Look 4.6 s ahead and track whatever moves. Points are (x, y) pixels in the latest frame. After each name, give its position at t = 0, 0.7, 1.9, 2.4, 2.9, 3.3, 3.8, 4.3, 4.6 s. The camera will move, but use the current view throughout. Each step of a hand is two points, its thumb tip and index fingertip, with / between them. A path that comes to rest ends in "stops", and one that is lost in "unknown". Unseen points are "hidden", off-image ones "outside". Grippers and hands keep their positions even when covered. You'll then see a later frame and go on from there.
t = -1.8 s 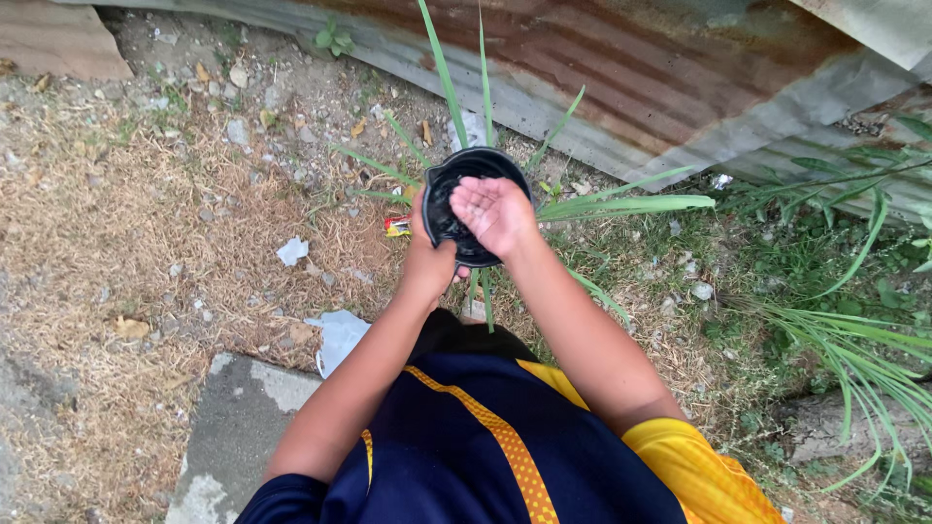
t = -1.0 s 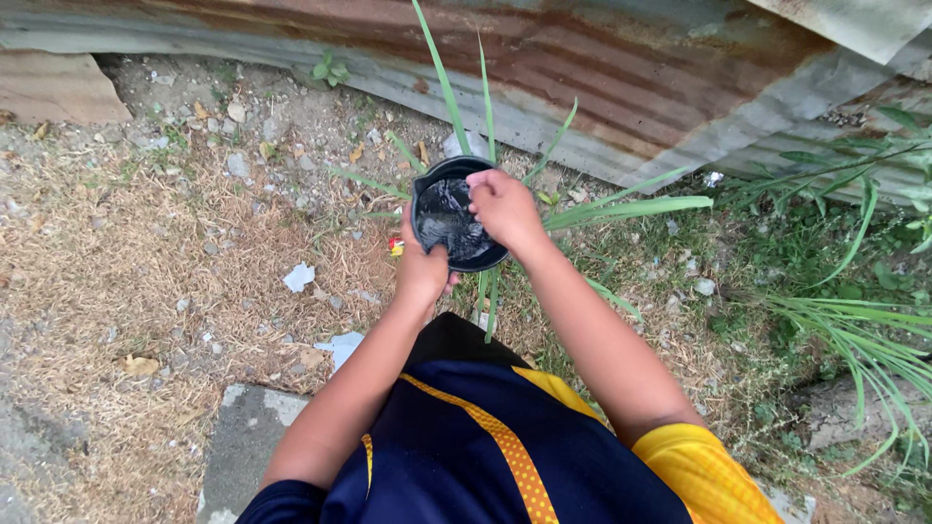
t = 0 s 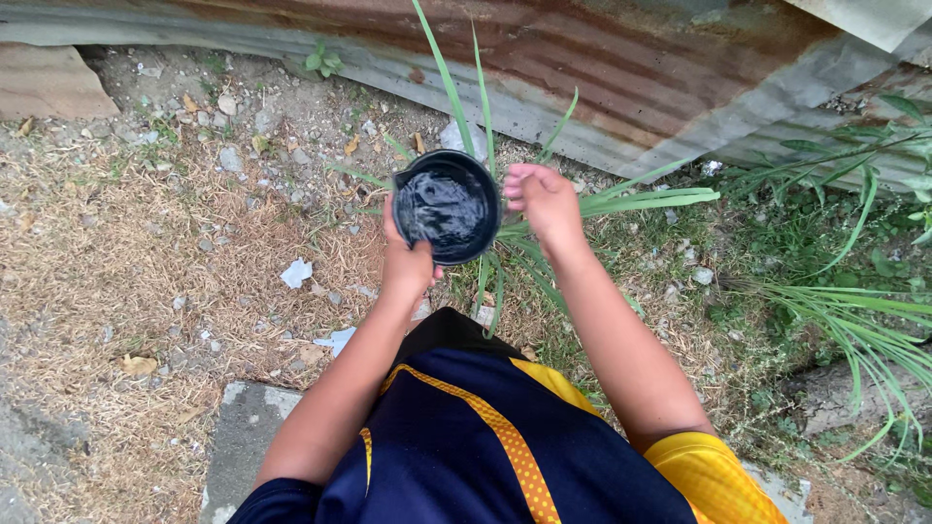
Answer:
black plastic water dipper: (446, 207) (435, 211) (433, 214) (464, 220) (466, 204) (455, 206) (475, 209) (444, 196) (470, 204)
left hand: (425, 246)/(385, 194) (419, 250)/(380, 204) (415, 254)/(378, 206) (444, 259)/(408, 202) (442, 244)/(411, 192) (436, 244)/(401, 187) (453, 248)/(423, 190) (426, 237)/(387, 181) (445, 241)/(410, 181)
right hand: (526, 176)/(510, 172) (532, 164)/(501, 167) (534, 176)/(508, 181) (494, 185)/(478, 185) (529, 152)/(517, 159) (522, 174)/(513, 172) (494, 177)/(484, 185) (540, 174)/(527, 175) (498, 183)/(483, 184)

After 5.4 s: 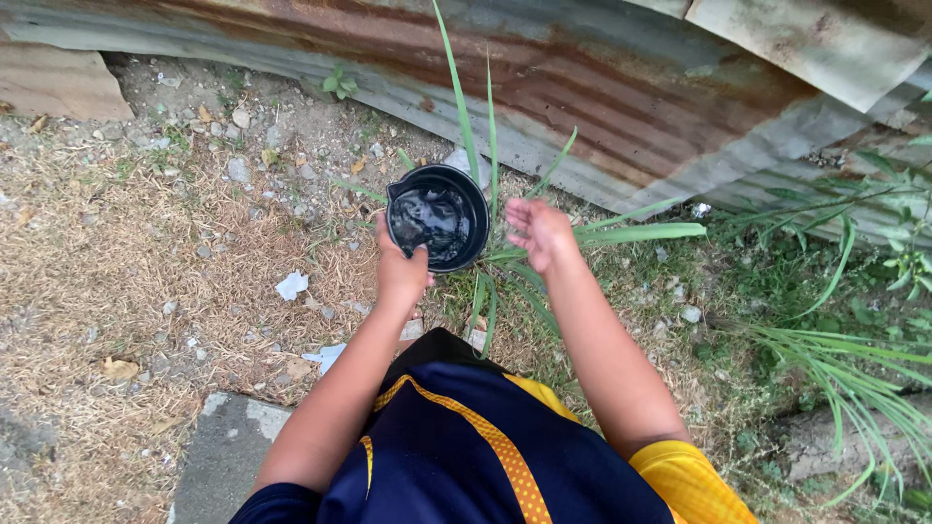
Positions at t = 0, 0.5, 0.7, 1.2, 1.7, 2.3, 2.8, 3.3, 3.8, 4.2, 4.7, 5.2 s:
black plastic water dipper: (437, 218) (480, 227) (487, 233) (438, 219) (480, 224) (447, 216) (473, 224) (460, 220) (460, 217) (483, 226) (429, 213) (492, 230)
left hand: (422, 249)/(373, 216) (455, 256)/(425, 197) (461, 258)/(435, 201) (416, 256)/(386, 202) (454, 263)/(427, 197) (420, 241)/(398, 202) (444, 261)/(419, 200) (436, 240)/(407, 207) (432, 251)/(406, 191) (460, 254)/(441, 193) (411, 252)/(373, 200) (468, 261)/(447, 195)
right hand: (533, 198)/(508, 202) (484, 216)/(473, 223) (489, 219)/(469, 224) (515, 200)/(501, 199) (474, 207)/(470, 212) (517, 196)/(500, 199) (480, 213)/(479, 215) (516, 187)/(490, 196) (506, 202)/(502, 200) (476, 212)/(459, 224) (507, 205)/(498, 204) (479, 207)/(474, 213)

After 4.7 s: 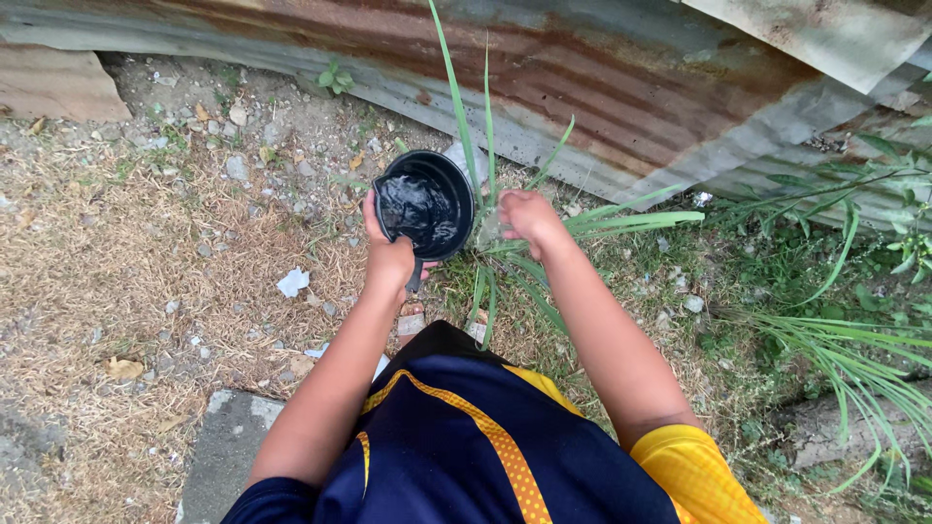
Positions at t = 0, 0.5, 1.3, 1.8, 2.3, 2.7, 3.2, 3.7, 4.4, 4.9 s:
black plastic water dipper: (424, 205) (487, 220) (453, 202) (468, 214) (441, 202) (491, 220) (439, 200) (478, 212) (408, 194) (474, 208)
left hand: (406, 245)/(367, 193) (463, 252)/(441, 186) (427, 228)/(397, 180) (442, 249)/(415, 195) (421, 240)/(384, 192) (468, 255)/(449, 187) (421, 237)/(383, 185) (456, 248)/(435, 180) (394, 231)/(350, 185) (450, 251)/(424, 182)
right hand: (503, 196)/(494, 195) (475, 198)/(471, 205) (508, 189)/(507, 175) (484, 200)/(466, 206) (506, 192)/(506, 181) (475, 201)/(467, 214) (510, 203)/(512, 208) (478, 194)/(478, 206) (512, 206)/(503, 204) (476, 196)/(476, 201)

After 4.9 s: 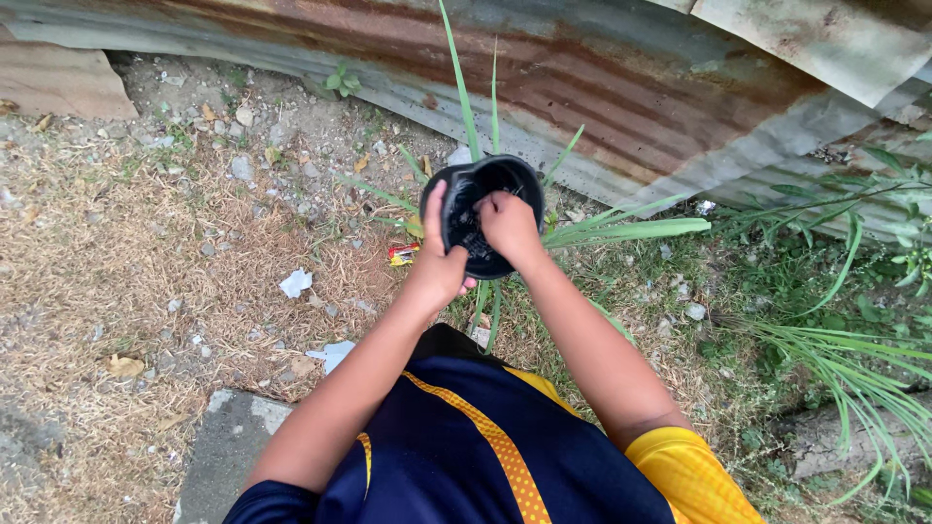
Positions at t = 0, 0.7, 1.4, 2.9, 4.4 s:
black plastic water dipper: (484, 214) (430, 208) (496, 224) (473, 209) (462, 183)
left hand: (459, 256)/(434, 187) (413, 245)/(373, 196) (471, 256)/(466, 189) (446, 224)/(423, 184) (454, 231)/(408, 161)
right hand: (484, 202)/(484, 206) (519, 222)/(514, 225) (480, 213)/(467, 223) (502, 207)/(491, 228) (542, 207)/(529, 204)

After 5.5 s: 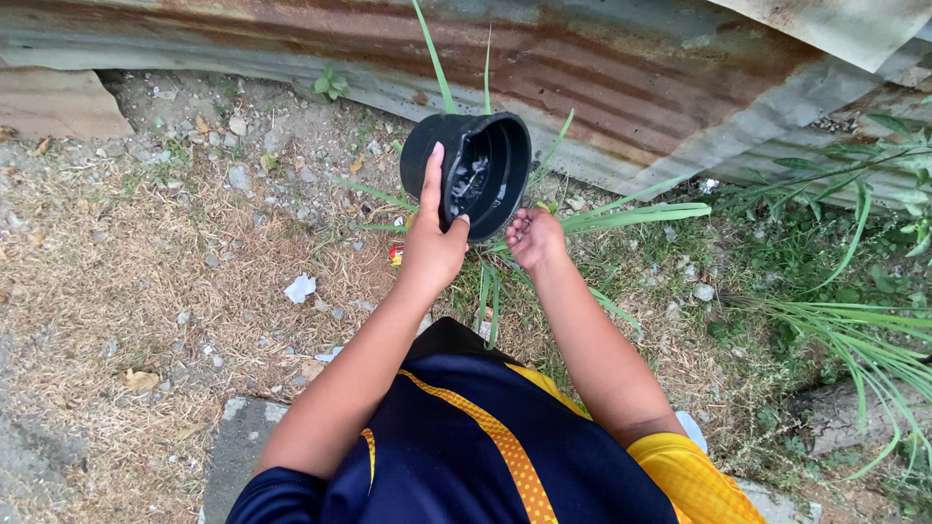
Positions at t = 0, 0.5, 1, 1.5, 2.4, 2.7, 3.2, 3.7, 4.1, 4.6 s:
black plastic water dipper: (469, 176) (491, 184) (471, 177) (489, 169) (465, 174) (489, 179) (514, 176) (517, 171) (501, 172) (519, 228)
left hand: (463, 219)/(433, 139) (478, 226)/(462, 143) (461, 224)/(429, 144) (481, 233)/(471, 157) (461, 222)/(414, 149) (484, 234)/(463, 149) (499, 254)/(513, 187) (494, 253)/(525, 192) (483, 249)/(498, 183) (484, 255)/(461, 180)
right hand: (528, 209)/(521, 212) (543, 202)/(524, 198) (534, 205)/(517, 209) (528, 214)/(520, 215) (533, 214)/(521, 214) (527, 216)/(513, 214) (535, 210)/(512, 205) (535, 202)/(512, 199) (533, 205)/(510, 202) (541, 263)/(526, 258)

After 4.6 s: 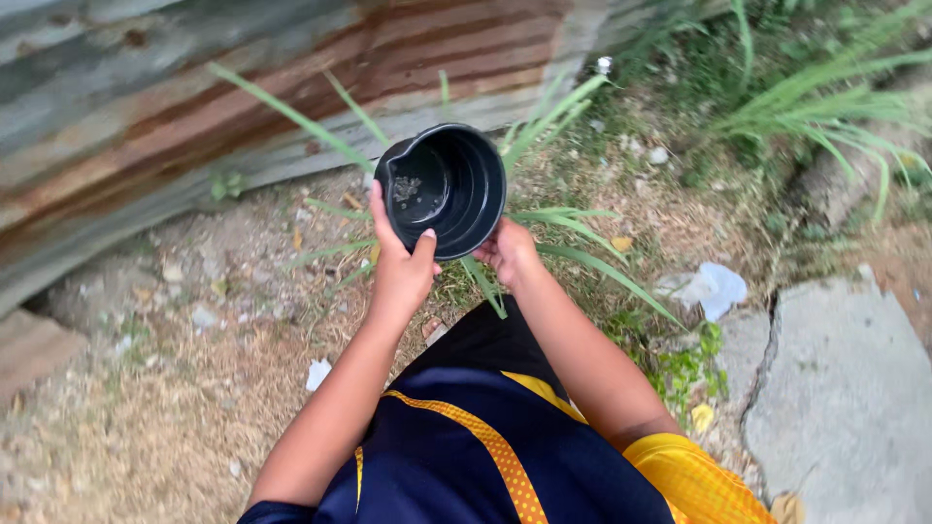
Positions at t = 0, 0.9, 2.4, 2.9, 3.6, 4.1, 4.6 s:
black plastic water dipper: (443, 191) (730, 444) outside outside outside outside outside
left hand: (429, 233)/(366, 182) (723, 453)/(746, 404) outside outside outside outside outside
right hand: (494, 213)/(478, 218) (704, 473)/(690, 465) outside outside outside outside outside

